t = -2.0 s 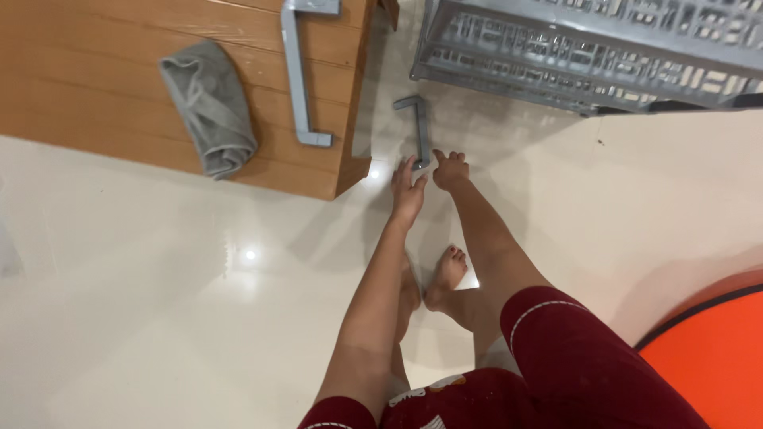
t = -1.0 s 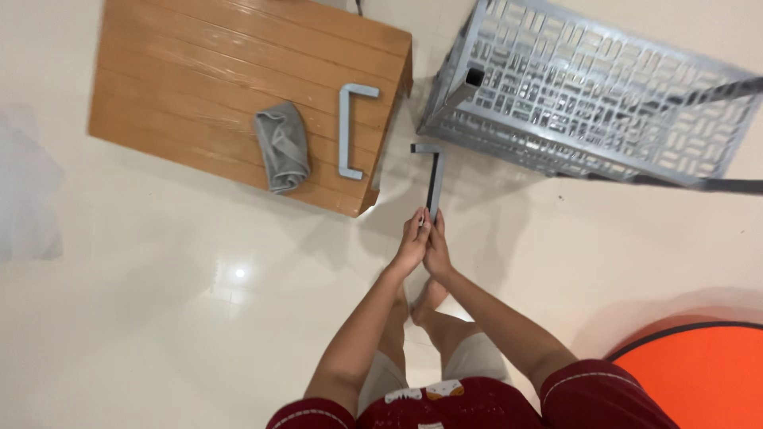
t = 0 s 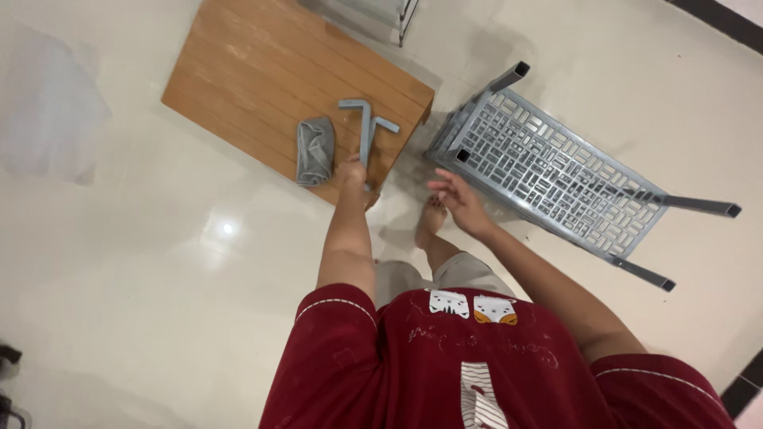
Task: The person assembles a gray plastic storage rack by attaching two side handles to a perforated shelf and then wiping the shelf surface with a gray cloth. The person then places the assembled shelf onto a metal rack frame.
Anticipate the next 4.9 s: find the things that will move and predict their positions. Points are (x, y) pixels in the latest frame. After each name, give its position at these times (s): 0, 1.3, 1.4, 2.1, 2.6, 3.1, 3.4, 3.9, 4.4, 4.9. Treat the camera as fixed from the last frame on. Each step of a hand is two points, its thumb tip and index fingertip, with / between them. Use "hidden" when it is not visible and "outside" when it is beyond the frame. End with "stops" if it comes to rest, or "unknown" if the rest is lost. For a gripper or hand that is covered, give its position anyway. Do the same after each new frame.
gray U-shaped plastic handle: (365, 135) hidden hidden (398, 130) stops
gray perforated shelf panel: hidden outside outside outside (549, 68) (576, 135) (564, 138) (565, 147) stops
left hand: (356, 158)/(360, 152) (360, 7)/(358, 14) (364, 9)/(364, 12) (353, 61)/(357, 56) (393, 104)/(395, 99) (453, 105)/(454, 99) (445, 86)/(451, 93) (448, 97)/(450, 95) (439, 97)/(452, 99) (442, 109)/(447, 108)
right hand: (442, 195)/(437, 173) (463, 82)/(456, 68) (462, 79)/(454, 65) (500, 73)/(496, 60) (744, 159)/(707, 131) (659, 229)/(656, 223) (642, 237)/(638, 232) (643, 241)/(638, 236) stops

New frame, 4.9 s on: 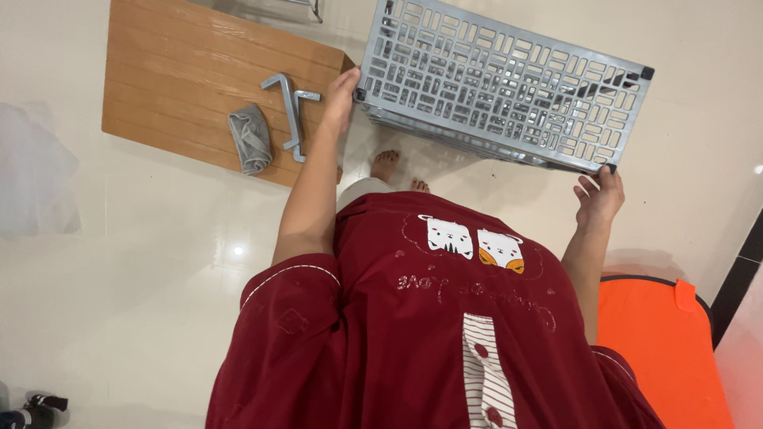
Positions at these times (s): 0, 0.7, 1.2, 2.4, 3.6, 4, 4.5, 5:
gray perforated shelf panel: (501, 83) (501, 83) (503, 86) (489, 109) (500, 90) (502, 93) (499, 116) (487, 109)
left hand: (355, 71)/(364, 67) (357, 77)/(355, 62) outside (364, 9)/(378, 21) outside/(380, 6) (388, 3)/(384, 13) (412, 50)/(399, 11) (523, 188)/(552, 146)
right hand: (608, 168)/(602, 163) (603, 166)/(597, 160) (600, 165)/(609, 157) (563, 177)/(594, 172) (577, 163)/(607, 155) (578, 162)/(608, 157) (587, 187)/(597, 178) (590, 191)/(588, 184)

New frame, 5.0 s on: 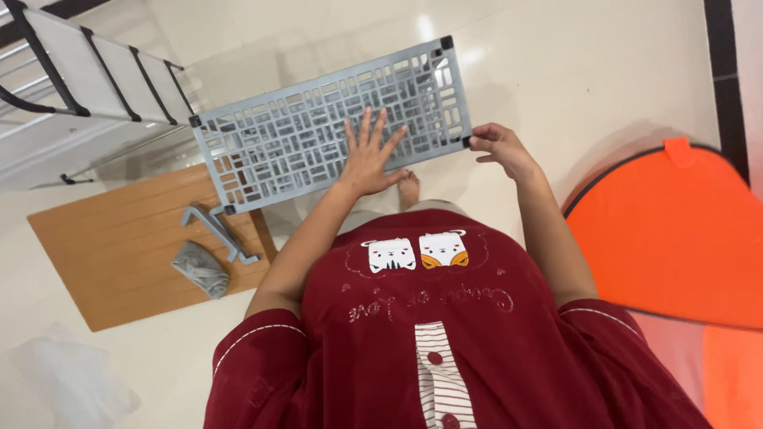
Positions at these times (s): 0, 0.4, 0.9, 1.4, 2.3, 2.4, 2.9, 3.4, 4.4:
gray perforated shelf panel: (334, 125) (334, 135) (352, 129) (350, 125) (354, 129) (351, 129) (352, 130) (354, 128) (341, 62)
gray multi-tier storage rack: (343, 133) (343, 133) (343, 133) (343, 133) (343, 133) (343, 133) (343, 133) (364, 135) (356, 74)
left hand: (406, 174)/(404, 125) (442, 170)/(434, 106) (432, 170)/(407, 113) (432, 170)/(408, 113) (437, 169)/(408, 115) (436, 170)/(407, 116) (415, 150)/(394, 113) (235, 153)/(227, 161) (213, 90)/(230, 109)
right hand: (475, 139)/(473, 131) (469, 50)/(458, 44) (481, 32)/(457, 49) (481, 34)/(462, 43) (498, 131)/(482, 137) (493, 131)/(478, 134) (494, 117)/(484, 126) (487, 103)/(478, 125) (477, 14)/(467, 42)

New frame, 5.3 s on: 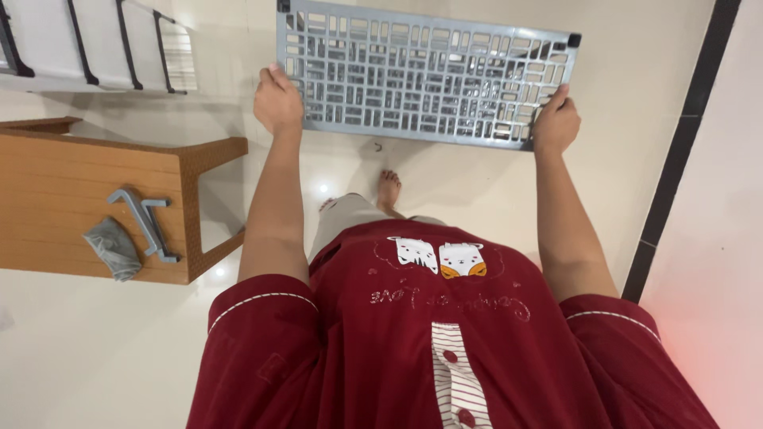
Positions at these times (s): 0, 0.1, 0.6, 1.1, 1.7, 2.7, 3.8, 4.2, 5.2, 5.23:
gray perforated shelf panel: (423, 75) (423, 73) (422, 67) (401, 55) (399, 64) (407, 76) (420, 100) (408, 100) (428, 42) (428, 40)
gray multi-tier storage rack: (420, 89) (419, 87) (417, 90) (398, 93) (398, 93) (400, 86) (408, 112) (404, 113) (395, 103) (395, 102)
left hand: (273, 66)/(277, 78) (272, 67)/(271, 70) (293, 63)/(275, 42) (321, 94)/(297, 60) (269, 15)/(266, 5) (253, 9)/(286, 25) (293, 11)/(306, 27) (271, 26)/(281, 33) (245, 95)/(265, 85) (245, 96)/(264, 87)
right hand: (563, 86)/(550, 102) (563, 86)/(551, 104) (564, 85)/(569, 77) (473, 121)/(503, 98) (432, 152)/(453, 126) (384, 91)/(388, 82) (286, 14)/(288, 12) (286, 17)/(292, 1) (372, 91)/(353, 33) (372, 89)/(353, 30)

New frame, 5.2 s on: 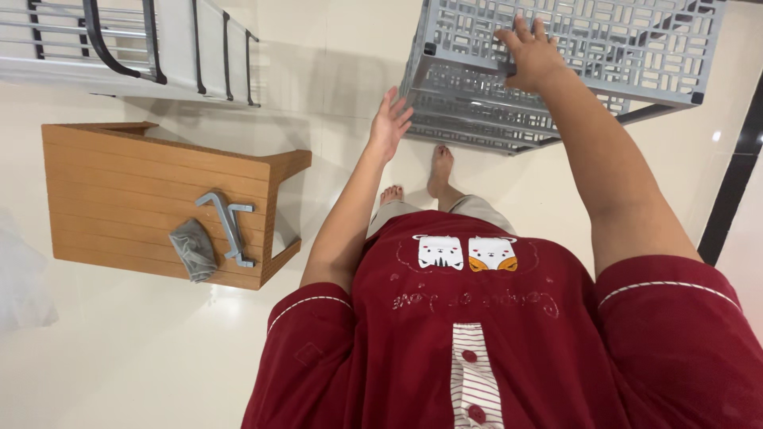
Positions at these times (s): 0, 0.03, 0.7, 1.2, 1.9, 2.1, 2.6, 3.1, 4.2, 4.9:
gray perforated shelf panel: (572, 38) (572, 36) (563, 37) (557, 30) (554, 39) (561, 42) (592, 35) (581, 70) (597, 79) (615, 62)
gray multi-tier storage rack: (507, 105) (507, 103) (508, 92) (529, 51) (521, 58) (528, 59) (558, 55) (557, 86) (571, 100) (579, 87)
left hand: (384, 95)/(394, 88) (383, 97)/(393, 90) (405, 67)/(395, 50) outside outside outside/(397, 6) outside (626, 51)/(643, 18) (738, 22)/outside (722, 16)/(692, 33)
right hand: (509, 88)/(497, 34) (509, 86)/(497, 31) (500, 101)/(487, 50) (487, 102)/(487, 50) (598, 82)/(610, 64) (601, 86)/(613, 68) (653, 69)/(650, 64) (745, 1)/(690, 29) (752, 18)/(708, 30) (732, 82)/(720, 84)

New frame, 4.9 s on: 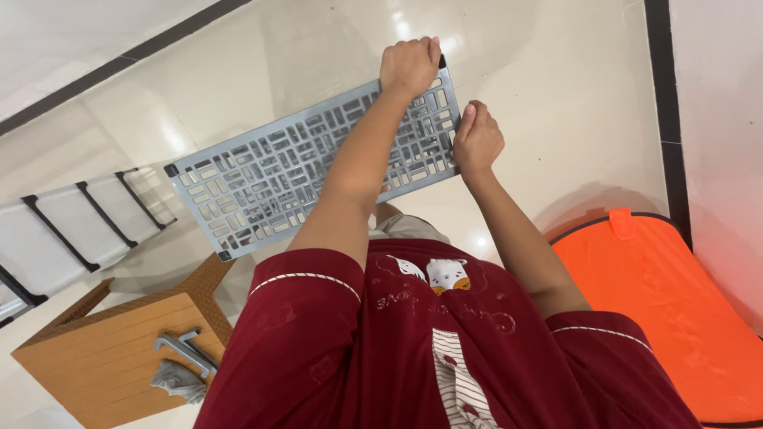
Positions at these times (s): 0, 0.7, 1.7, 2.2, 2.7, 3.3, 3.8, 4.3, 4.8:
gray U-shaped plastic handle: (185, 352) (185, 352) (185, 352) (185, 352) (185, 352) (185, 352) (185, 352) (185, 352) (189, 308)
gray perforated shelf panel: (317, 158) (319, 147) (310, 140) (325, 130) (315, 119) (334, 109) (334, 109) (334, 109) hidden
gray multi-tier storage rack: (324, 170) (340, 142) (341, 127) (346, 122) (352, 106) (380, 119) stops
left hand: (435, 38)/(426, 57) (291, 173)/(275, 148) (175, 190)/(191, 190) (182, 181)/(201, 181) (177, 178)/(196, 161) (199, 277)/(203, 266) (236, 309)/(228, 291) (215, 340)/(215, 328) (203, 334)/(193, 330)
right hand: (470, 105)/(470, 103) (445, 110)/(443, 94) (156, 127)/(174, 126) (177, 120)/(193, 119) (279, 223)/(266, 206) (310, 218)/(303, 211) (308, 253)/(298, 246) (260, 295)/(251, 292) (206, 312)/(206, 309)

